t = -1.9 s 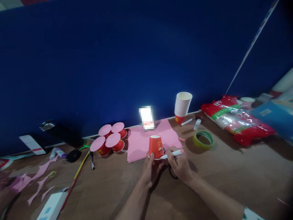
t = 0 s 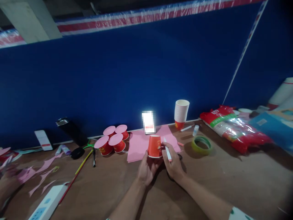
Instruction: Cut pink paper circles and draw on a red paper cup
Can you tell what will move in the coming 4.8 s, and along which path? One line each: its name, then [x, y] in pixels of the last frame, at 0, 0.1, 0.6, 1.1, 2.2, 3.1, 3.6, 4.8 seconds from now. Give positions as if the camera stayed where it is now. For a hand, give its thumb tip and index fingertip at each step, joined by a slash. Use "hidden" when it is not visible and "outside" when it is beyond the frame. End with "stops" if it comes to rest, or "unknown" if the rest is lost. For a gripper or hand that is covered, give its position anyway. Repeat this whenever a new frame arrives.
right hand: [164, 151]/[162, 144] [164, 151]/[162, 144] [164, 152]/[161, 144] [162, 153]/[161, 145] [162, 156]/[160, 149] stops

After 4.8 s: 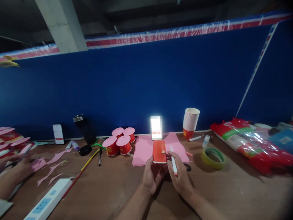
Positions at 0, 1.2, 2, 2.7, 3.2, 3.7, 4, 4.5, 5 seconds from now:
white marker with orange end: [174, 162] [174, 162] [174, 160] [175, 161] [173, 170] stops
left hand: [154, 156]/[162, 152] [154, 156]/[163, 153] [160, 158]/[159, 150] [152, 154]/[162, 151] stops
right hand: [170, 161]/[168, 153] [170, 161]/[168, 153] [170, 160]/[168, 152] [170, 161]/[168, 154] [169, 170]/[163, 163] [169, 168]/[165, 164] [170, 168]/[165, 166] stops

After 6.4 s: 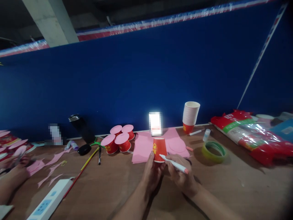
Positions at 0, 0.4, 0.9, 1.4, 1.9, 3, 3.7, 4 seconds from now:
white marker with orange end: [174, 164] [177, 161] [179, 158] [179, 158] [179, 158] [180, 157] [174, 165] [174, 164]
right hand: [170, 163]/[165, 162] [172, 159]/[168, 157] [174, 156]/[171, 155] [174, 156]/[171, 154] [174, 156]/[171, 154] [175, 155]/[172, 153] [169, 163]/[163, 158] [170, 163]/[164, 158]

